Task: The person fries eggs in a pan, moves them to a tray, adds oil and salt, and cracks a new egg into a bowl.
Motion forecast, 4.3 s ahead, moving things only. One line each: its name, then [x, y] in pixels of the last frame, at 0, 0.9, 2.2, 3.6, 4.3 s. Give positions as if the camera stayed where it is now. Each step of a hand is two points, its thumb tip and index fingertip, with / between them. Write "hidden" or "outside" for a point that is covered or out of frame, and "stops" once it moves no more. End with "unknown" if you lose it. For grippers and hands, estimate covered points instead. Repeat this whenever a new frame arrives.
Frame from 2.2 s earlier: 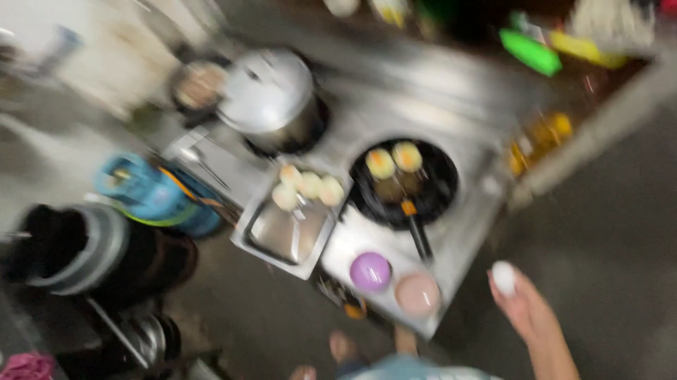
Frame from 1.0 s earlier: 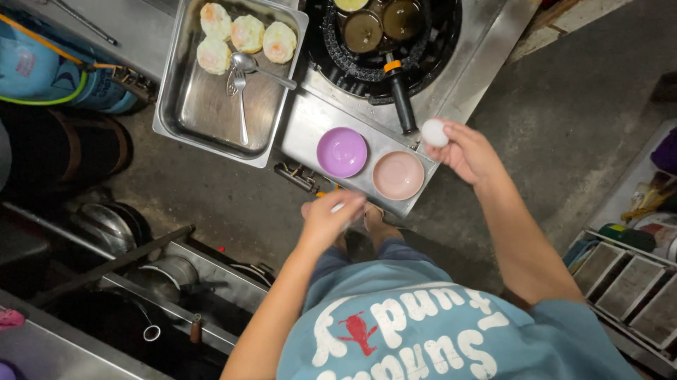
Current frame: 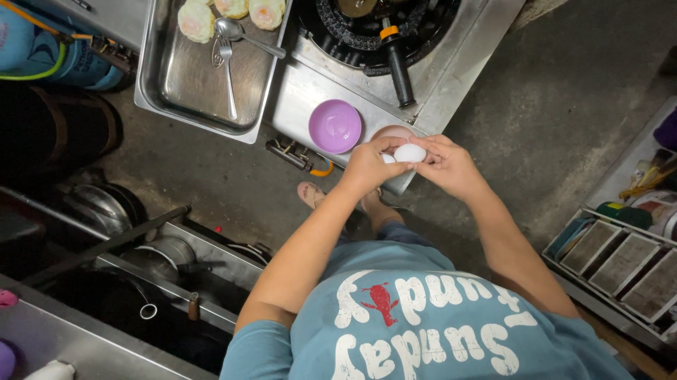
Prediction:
white egg: [387, 158] [392, 155] hidden [339, 192] [175, 267]
left hand: [412, 167]/[405, 143] [412, 153]/[404, 132] [390, 153]/[401, 146] [344, 201]/[333, 177] [147, 265]/[165, 251]
right hand: [413, 168]/[413, 138] [411, 155]/[408, 131] [414, 159]/[411, 138] [353, 147]/[341, 152] [101, 210]/[105, 202]

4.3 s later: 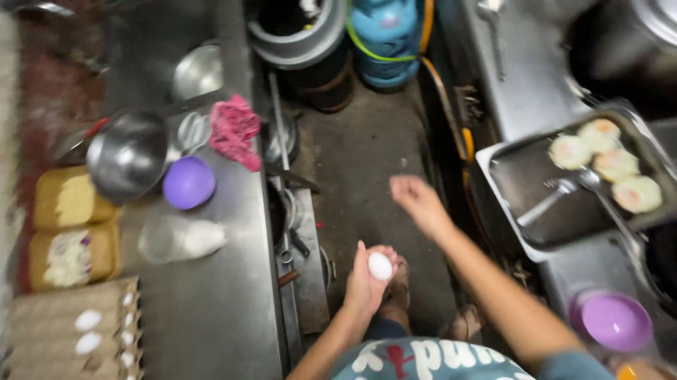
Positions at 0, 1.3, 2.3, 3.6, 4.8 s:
white egg: [380, 266] outside [644, 332] [623, 320] [649, 332]
left hand: [363, 244]/[385, 249] [589, 339]/[591, 343] [650, 350]/[640, 319] [615, 330]/[622, 308] [650, 348]/[666, 340]
right hand: [393, 188]/[392, 183] outside [644, 347]/[655, 323] [623, 338]/[637, 313] [657, 342]/outside

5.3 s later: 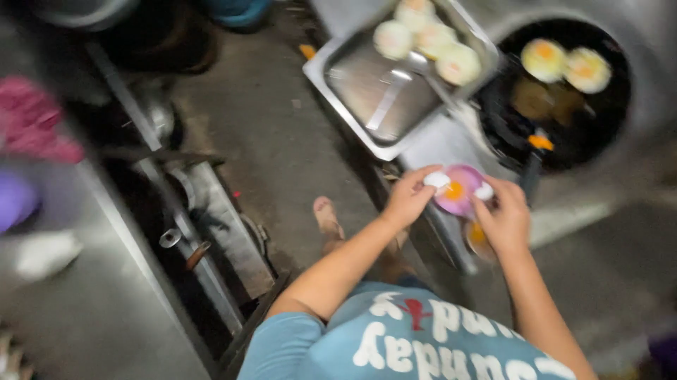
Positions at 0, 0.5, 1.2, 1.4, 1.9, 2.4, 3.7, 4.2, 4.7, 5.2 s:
white egg: [438, 182] [272, 104] hidden hidden hidden hidden hidden hidden hidden hidden
clear salt jar: [36, 255] [36, 255] [36, 255] [41, 245] [64, 229] [194, 204] [426, 256] [413, 240] [423, 270] [412, 242]
left hand: [435, 190]/[441, 170] [251, 84]/[262, 85] [131, 239]/[88, 274] [70, 231]/[5, 290] [87, 223]/[18, 259] [124, 234]/[150, 194] [415, 220]/[418, 231] [389, 213]/[392, 225] [408, 239]/[402, 245] [378, 223]/[389, 234]
right hand: [472, 200]/[483, 180] [383, 199]/[384, 171] [308, 163]/[308, 155] [244, 181]/[244, 172] [127, 224]/[105, 217] [130, 243]/[154, 236] [460, 281]/[459, 266] [517, 262]/[520, 256] [413, 280]/[404, 269] [473, 237]/[474, 230]

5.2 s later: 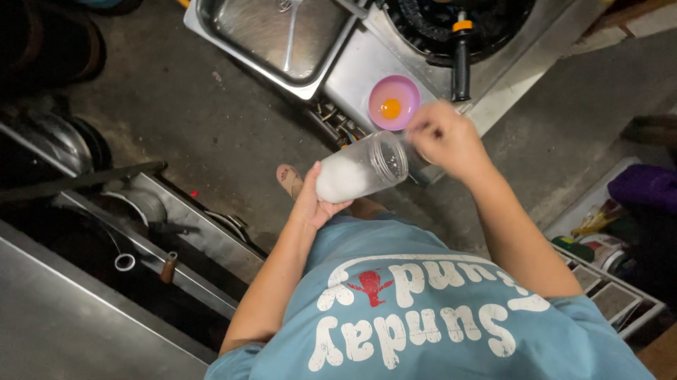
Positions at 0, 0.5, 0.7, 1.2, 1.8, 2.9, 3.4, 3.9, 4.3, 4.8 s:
clear salt jar: [361, 169] [346, 172] [348, 171] [364, 176] [365, 178] [366, 188] stops
small pale pink bowl: [440, 140] [440, 140] [440, 140] [440, 140] [446, 140] outside outside outside outside outside
left hand: [317, 162]/[335, 170] [305, 170]/[322, 176] [307, 169]/[324, 176] [324, 167]/[339, 175] [326, 167]/[340, 176] [328, 178]/[346, 183] [328, 181]/[345, 185] stops
right hand: [408, 137]/[406, 130] [409, 105]/[404, 101] [428, 104]/[428, 97] [464, 137]/[465, 138] [465, 145]/[468, 136] outside outside outside outside outside

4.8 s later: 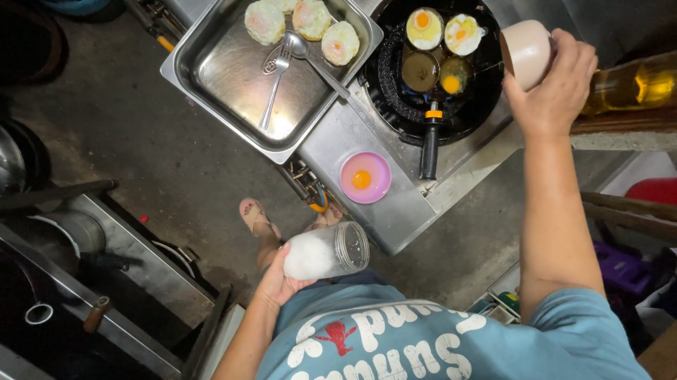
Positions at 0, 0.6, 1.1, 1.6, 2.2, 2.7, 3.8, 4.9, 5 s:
clear salt jar: [326, 251] [314, 252] [317, 254] [314, 257] [319, 255] [231, 226] [106, 129] [111, 128] [112, 127]
small pale pink bowl: [526, 54] [512, 108] [414, 219] stops
small lilac bowl: [365, 177] [365, 177] [365, 177] [363, 177] [433, 119] [435, 114] [433, 72] [444, 87] [446, 79]
left hand: [287, 243]/[305, 244] [275, 245]/[296, 245] [278, 244]/[297, 248] [274, 246]/[293, 251] [278, 245]/[297, 248] [180, 204]/[211, 203] [44, 84]/[99, 109] [52, 85]/[101, 110] [53, 85]/[101, 109]
right hand: [508, 68]/[555, 37] [522, 123]/[522, 124] [426, 212]/[435, 202] [380, 167]/[381, 157] [447, 126]/[453, 121] [446, 124]/[448, 128] [449, 78]/[451, 97] [453, 84]/[473, 104] [451, 78]/[476, 93]

